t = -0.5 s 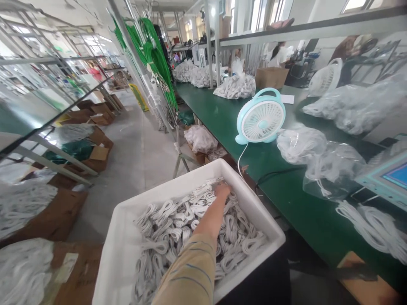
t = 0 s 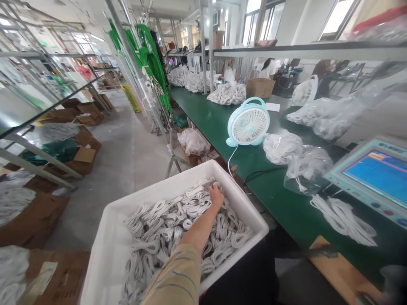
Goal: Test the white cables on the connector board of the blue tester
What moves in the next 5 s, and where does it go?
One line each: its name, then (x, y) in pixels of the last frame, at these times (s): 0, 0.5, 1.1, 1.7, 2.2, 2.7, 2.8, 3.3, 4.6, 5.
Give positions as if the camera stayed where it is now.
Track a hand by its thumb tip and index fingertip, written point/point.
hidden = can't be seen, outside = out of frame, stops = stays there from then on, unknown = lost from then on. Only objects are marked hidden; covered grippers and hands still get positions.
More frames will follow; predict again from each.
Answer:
coiled white cable: hidden (223, 203) outside outside outside outside outside outside outside outside
coiled white cable: hidden (216, 205) outside outside outside outside outside outside outside outside
left hand: (223, 193)/(220, 188) (226, 188)/(230, 190) outside outside outside outside outside outside outside outside

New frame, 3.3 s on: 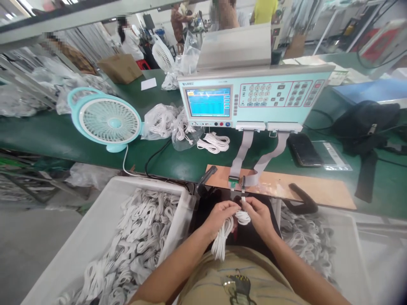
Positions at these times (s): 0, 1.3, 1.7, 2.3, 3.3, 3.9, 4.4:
coiled white cable: (243, 218) (239, 209) (238, 209) (238, 208) hidden hidden hidden
coiled white cable: (221, 241) (228, 229) (230, 229) (224, 229) (235, 238) (253, 228) (257, 232)
left hand: (238, 208)/(240, 211) (232, 194)/(232, 202) (231, 193)/(233, 201) (233, 190)/(231, 200) (242, 208)/(242, 215) (237, 209)/(240, 207) (245, 225)/(246, 224)
right hand: (244, 202)/(242, 206) (240, 196)/(240, 196) (240, 197)/(240, 196) (241, 195)/(239, 194) (310, 239)/(317, 249) (252, 229)/(246, 232) (259, 228)/(248, 232)

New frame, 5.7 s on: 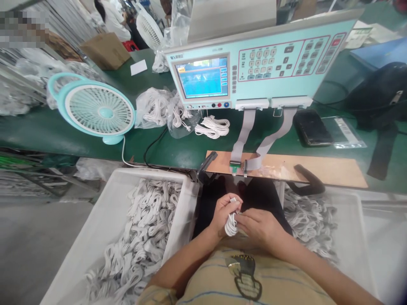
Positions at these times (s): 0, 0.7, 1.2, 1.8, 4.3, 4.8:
coiled white cable: (231, 222) (245, 194) (244, 192) (246, 192) (244, 189) (244, 196)
coiled white cable: hidden hidden hidden hidden (131, 198) (234, 177)
coiled white cable: hidden hidden hidden hidden (131, 209) (223, 197)
left hand: (239, 203)/(240, 205) (237, 183)/(240, 185) (234, 182)/(237, 189) (233, 180)/(237, 187) (138, 204)/(132, 199) (229, 194)/(235, 178)
right hand: (242, 223)/(234, 221) (244, 181)/(244, 185) (244, 180)/(244, 184) (244, 179)/(243, 180) (243, 175)/(242, 177) (244, 181)/(243, 184)

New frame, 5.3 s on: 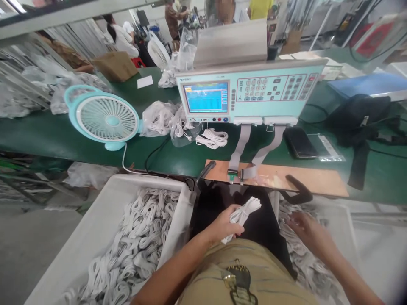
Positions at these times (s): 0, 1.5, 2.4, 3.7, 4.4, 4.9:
coiled white cable: (248, 209) (231, 234) (240, 204) (241, 199) (241, 199) (243, 207)
coiled white cable: (233, 227) (224, 243) (229, 222) (230, 217) (228, 213) (232, 218)
left hand: (243, 230)/(245, 211) (233, 213)/(234, 216) (238, 191)/(238, 194) (232, 187)/(234, 196) (231, 181)/(234, 190) (236, 191)/(237, 199)
right hand: (285, 220)/(289, 220) (239, 231)/(236, 231) (242, 190)/(242, 194) (239, 189)/(239, 188) (238, 193)/(239, 188) (241, 196)/(244, 200)

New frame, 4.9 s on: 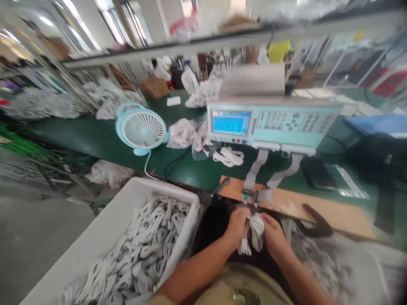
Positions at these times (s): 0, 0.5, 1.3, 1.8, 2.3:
coiled white cable: (244, 241) (253, 248) (246, 250) (256, 226) (255, 222)
left hand: (250, 212)/(251, 221) (261, 233)/(259, 225) (258, 232)/(257, 226) (251, 216)/(252, 217) (246, 218)/(249, 210)
right hand: (256, 219)/(258, 224) (267, 260)/(261, 254) (251, 244)/(246, 242) (257, 213)/(254, 217) (257, 209)/(255, 214)

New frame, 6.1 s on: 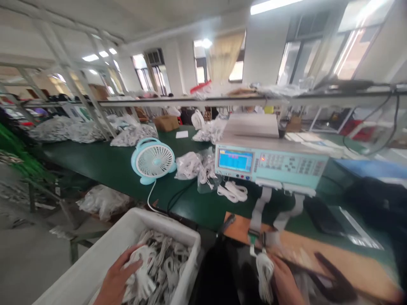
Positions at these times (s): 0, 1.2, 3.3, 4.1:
bunch of coiled white cables: (141, 271) (242, 280) stops
left hand: (141, 257)/(142, 249) (253, 278)/(258, 254) (254, 280)/(258, 255) (248, 273)/(258, 254)
right hand: (262, 256)/(263, 258) (268, 260)/(265, 268) (264, 260)/(262, 257) (266, 265)/(263, 274)

